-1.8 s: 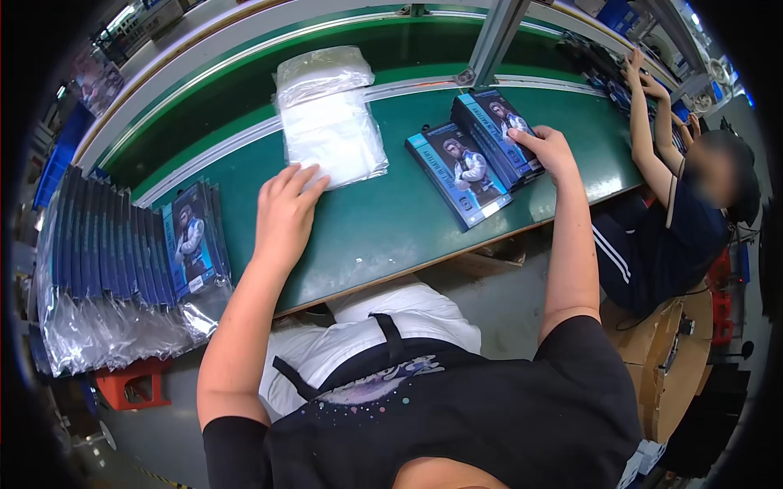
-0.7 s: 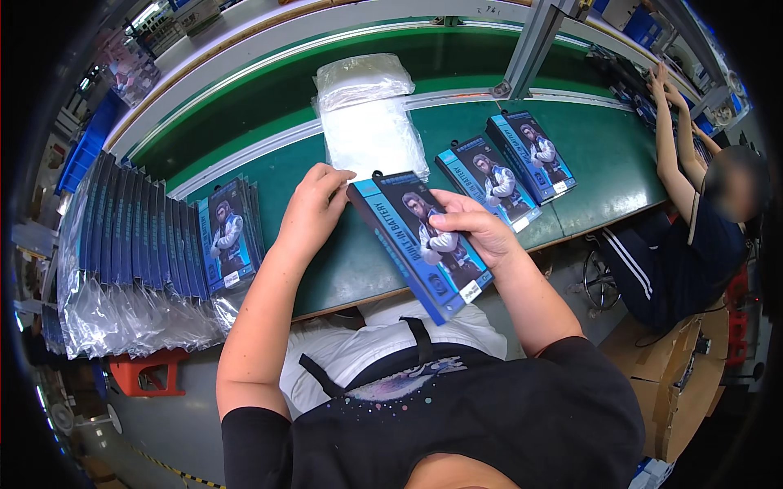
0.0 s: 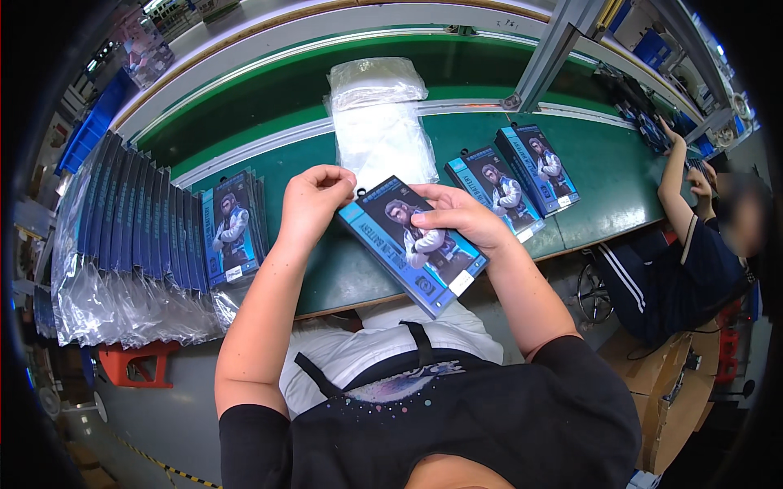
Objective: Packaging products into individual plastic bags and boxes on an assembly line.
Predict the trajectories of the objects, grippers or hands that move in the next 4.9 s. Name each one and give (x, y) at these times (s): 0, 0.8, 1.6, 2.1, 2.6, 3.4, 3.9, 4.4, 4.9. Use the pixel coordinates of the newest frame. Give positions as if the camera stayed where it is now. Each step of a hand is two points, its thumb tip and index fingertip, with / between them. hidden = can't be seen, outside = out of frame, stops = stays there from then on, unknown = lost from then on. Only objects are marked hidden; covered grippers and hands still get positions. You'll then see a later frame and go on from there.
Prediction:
blue battery box: (411, 244) (437, 262) (414, 224) (404, 222) (351, 240) (382, 238) (234, 227) (225, 229) (225, 229)
blue battery box: (497, 191) (497, 191) (497, 191) (497, 191) (497, 191) (497, 191) (497, 191) (472, 191) (486, 202)
clear plastic bag: (383, 137) (381, 147) (377, 133) (375, 143) (287, 170) (376, 249) (236, 227) (228, 245) (228, 245)
left hand: (350, 176)/(351, 178) (350, 185)/(357, 180) (345, 187)/(353, 178) (357, 217)/(364, 199) (313, 195)/(326, 185) (353, 275)/(363, 231) (243, 263)/(215, 222) (356, 222)/(373, 202) (357, 194)/(360, 188)
right hand: (418, 223)/(396, 195) (452, 237)/(417, 215) (416, 204)/(414, 168) (415, 204)/(426, 196) (404, 303)/(388, 200) (409, 243)/(392, 230) (471, 174)/(475, 168) (461, 225)/(486, 175) (490, 178)/(454, 186)

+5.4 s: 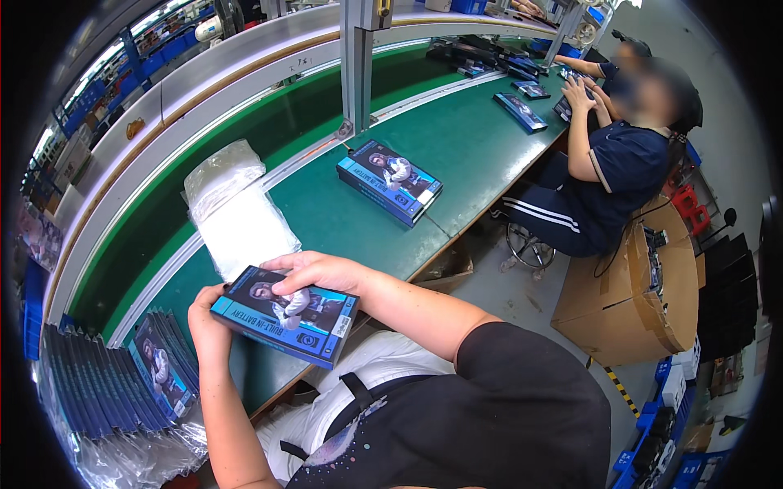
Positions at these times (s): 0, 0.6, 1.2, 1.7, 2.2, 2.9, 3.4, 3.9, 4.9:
blue battery box: (285, 314) (295, 313) (267, 334) (294, 298) (268, 323) (149, 364) (152, 371) stops
blue battery box: (390, 177) (390, 177) (390, 177) (390, 177) (390, 177) (376, 172) (343, 188) (331, 279) (306, 312)
clear plastic bag: (242, 222) (241, 229) (208, 281) (333, 286) (271, 334) (155, 375) (162, 384) stops
clear plastic bag: hidden hidden (223, 255) (223, 255) (223, 255) (223, 255) (236, 246) (231, 245) (222, 247)
left hand: (232, 299)/(232, 286) (233, 301)/(234, 289) (232, 309)/(242, 295) (284, 325)/(310, 315) (261, 378)/(250, 327) (184, 384)/(156, 368) (254, 306)/(258, 286) (246, 286)/(247, 279) (236, 307)/(234, 289)
right hand: (279, 290)/(260, 275) (288, 294)/(277, 256) (292, 326)/(289, 302) (356, 246)/(347, 258) (301, 260)/(293, 244) (370, 194)/(389, 142) (339, 221)/(357, 159) (327, 248)/(309, 239) (296, 292)/(289, 269)

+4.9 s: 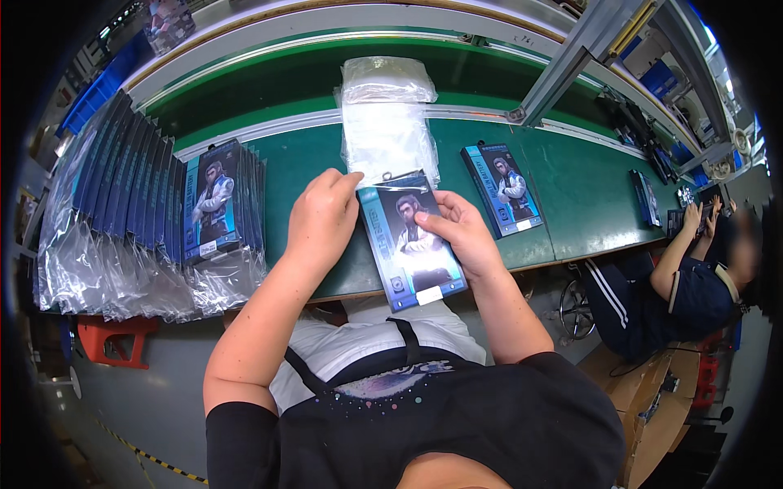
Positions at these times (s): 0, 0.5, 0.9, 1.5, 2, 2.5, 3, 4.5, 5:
blue battery box: (411, 241) (416, 231) (381, 241) (464, 228) (350, 145) (347, 144) (375, 203) (208, 197) (208, 197)
blue battery box: (503, 188) (503, 188) (503, 188) (503, 188) (503, 188) (503, 188) (503, 188) (426, 262) (422, 237)
clear plastic bag: (388, 134) (390, 143) (344, 155) (460, 248) (349, 177) (347, 176) (365, 217) (211, 217) (211, 217)
clear plastic bag: hidden hidden (392, 147) (392, 147) (392, 147) (392, 147) (392, 147) (392, 140) (387, 131)
left hand: (349, 195)/(359, 179) (370, 213)/(368, 192) (360, 190)/(370, 181) (397, 221)/(435, 230) (317, 185)/(343, 173) (310, 184)/(340, 166) (322, 251)/(336, 206) (366, 186)/(369, 179) (355, 181)/(359, 177)
right hand: (419, 218)/(416, 196) (436, 210)/(443, 210) (406, 254)/(400, 221) (498, 202)/(492, 206) (466, 205)/(455, 191) (386, 257)/(379, 262) (472, 200)/(484, 171) (438, 227)/(413, 199) (430, 211)/(415, 187)

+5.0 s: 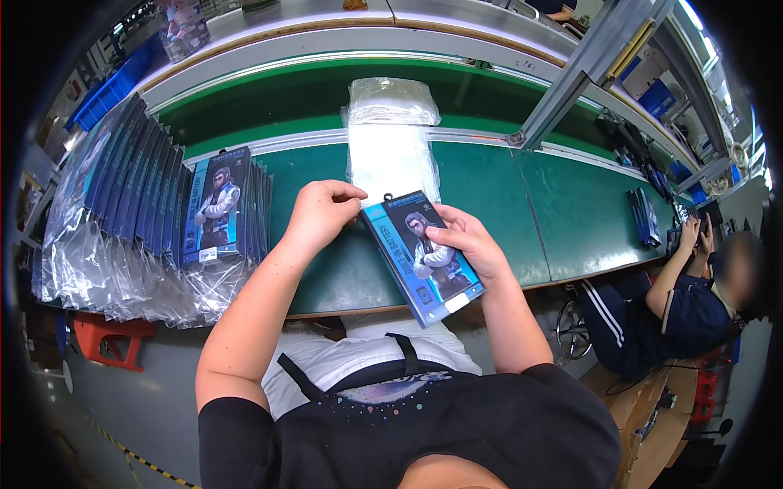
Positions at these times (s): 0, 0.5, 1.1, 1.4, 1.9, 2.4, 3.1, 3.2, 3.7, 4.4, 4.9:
blue battery box: (422, 257) (411, 250) (351, 234) (433, 186) (389, 238) (255, 198) (208, 200) stops
blue battery box: hidden hidden hidden hidden hidden hidden (681, 232) (681, 232) (648, 209) (646, 212) (545, 189)
stack of blue battery boxes: hidden hidden hidden hidden (653, 222) (653, 222) (653, 222) (653, 222) (645, 214) (641, 213) (550, 194)
clear plastic bag: (391, 153) (386, 157) (328, 203) (439, 211) (378, 253) (258, 206) (211, 217) stops
left hand: (358, 200)/(363, 196) (363, 234)/(380, 221) (331, 191)/(345, 187) (397, 260)/(424, 246) (346, 273)/(357, 226) (217, 269)/(200, 209) (378, 262)/(389, 217) (402, 275)/(409, 244) (459, 279)/(471, 242) (459, 286)/(473, 245) (439, 252)/(453, 235)
right hand: (430, 232)/(416, 207) (424, 228)/(430, 217) (387, 299)/(393, 208) (487, 227)/(500, 195) (410, 278)/(405, 262) (460, 243)/(456, 232) (294, 407)/(265, 364) (376, 299)/(367, 249) (661, 235)/(656, 247) (650, 226)/(649, 229) (566, 212)/(564, 209)

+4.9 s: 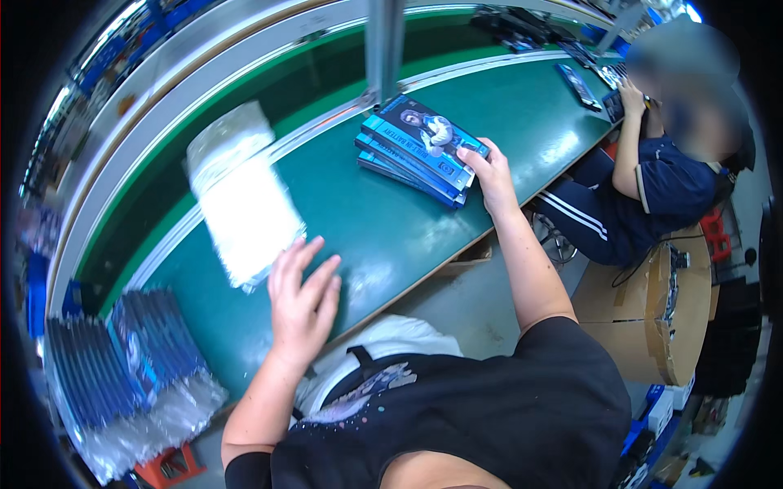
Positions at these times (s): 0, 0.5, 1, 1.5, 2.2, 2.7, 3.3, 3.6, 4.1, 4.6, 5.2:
blue battery box: (426, 137) (401, 158) (361, 239) (302, 304) (311, 300) (285, 298) (205, 239) (306, 304) (267, 318) (132, 353) (130, 350)
blue battery box: hidden hidden (401, 172) (401, 172) (401, 172) (401, 172) (401, 172) (401, 172) (401, 172) (401, 172) (379, 163)
stack of blue battery boxes: (420, 153) (407, 180) stops
clear plastic bag: (245, 208) (248, 205) (249, 209) (244, 198) (235, 210) (239, 222) (233, 248) (294, 308) (262, 331) (138, 365) (137, 370)
left hand: (328, 283)/(331, 261) (254, 279)/(259, 266) (252, 266)/(251, 253) (241, 269)/(244, 262) (245, 295)/(245, 274) (236, 287)/(231, 264) (261, 322)/(283, 291) (262, 313)/(289, 286) (241, 367)/(232, 308) (154, 385)/(131, 364) (264, 295)/(265, 273)
right hand: (463, 150)/(463, 145) (400, 198)/(414, 127) (368, 218)/(335, 232) (302, 276)/(278, 255) (303, 276)/(298, 243) (290, 281)/(306, 280) (300, 273)/(269, 242) (282, 354)/(256, 351) (309, 244)/(300, 236) (343, 214)/(339, 205) (386, 188)/(397, 132)

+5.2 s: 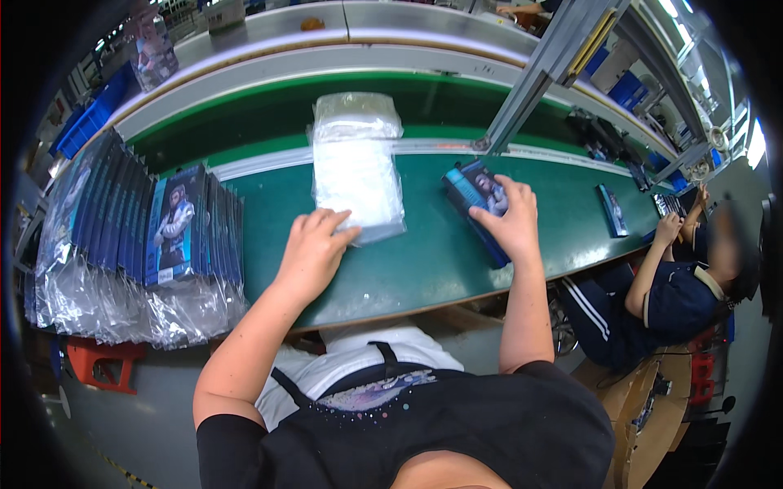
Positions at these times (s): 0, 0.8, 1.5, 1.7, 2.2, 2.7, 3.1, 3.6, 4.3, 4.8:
blue battery box: (480, 196) (430, 260) (382, 271) (373, 270) (376, 269) (370, 276) (334, 260) (449, 277) (199, 200) (190, 224)
clear plastic bag: (357, 177) (361, 172) (377, 162) (375, 164) (372, 169) (383, 208) (337, 237) (441, 280) (198, 225) (187, 244)
left hand: (341, 250)/(356, 232) (347, 226)/(351, 217) (328, 218)/(332, 217) (324, 215)/(327, 215) (316, 230)/(320, 223) (320, 234)/(330, 224) (304, 231)/(325, 222) (340, 257)/(387, 265) (174, 287)/(144, 218) (278, 247)/(278, 225)
right hand: (475, 217)/(500, 180) (442, 231)/(419, 217) (391, 247)/(364, 230) (384, 245)/(356, 232) (382, 246)/(381, 211) (381, 257)/(394, 268) (375, 320)/(376, 211) (370, 303)/(355, 285) (443, 213)/(441, 204) (483, 211)/(507, 187)

